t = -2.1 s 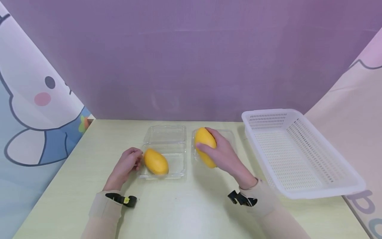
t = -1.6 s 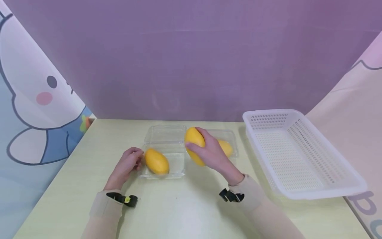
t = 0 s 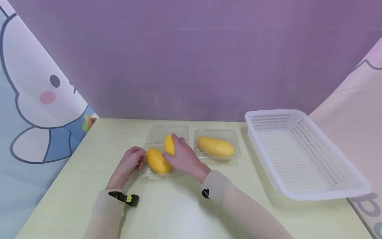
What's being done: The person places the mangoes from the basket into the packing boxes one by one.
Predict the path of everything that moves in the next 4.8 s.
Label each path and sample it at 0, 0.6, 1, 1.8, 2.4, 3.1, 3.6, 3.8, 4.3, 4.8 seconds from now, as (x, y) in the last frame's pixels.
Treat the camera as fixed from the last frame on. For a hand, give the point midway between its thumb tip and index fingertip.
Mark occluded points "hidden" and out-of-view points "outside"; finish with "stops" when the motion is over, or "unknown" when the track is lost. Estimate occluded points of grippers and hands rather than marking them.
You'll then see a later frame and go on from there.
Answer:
yellow mango: (172, 149) (170, 154) (169, 155) (172, 156) stops
right hand: (167, 143) (166, 148) (166, 149) (168, 157) (166, 157) (176, 144) (176, 145) (177, 143) (181, 132) (182, 126)

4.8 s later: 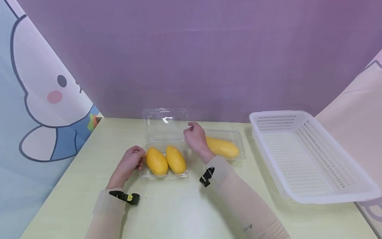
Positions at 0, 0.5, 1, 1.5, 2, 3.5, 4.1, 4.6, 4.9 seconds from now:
right hand: (186, 126) (187, 122) (187, 120) (186, 125) (188, 138) (188, 162) (188, 163) (186, 167) (184, 172)

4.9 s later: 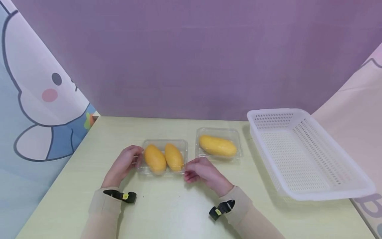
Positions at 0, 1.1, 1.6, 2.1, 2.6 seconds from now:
yellow mango: (174, 157) (174, 154) (172, 150) (171, 147) (171, 146)
clear plastic clamshell box: (164, 158) (165, 154) (162, 150) (162, 148) (162, 146)
right hand: (182, 171) (182, 165) (181, 160) (180, 157) (179, 156)

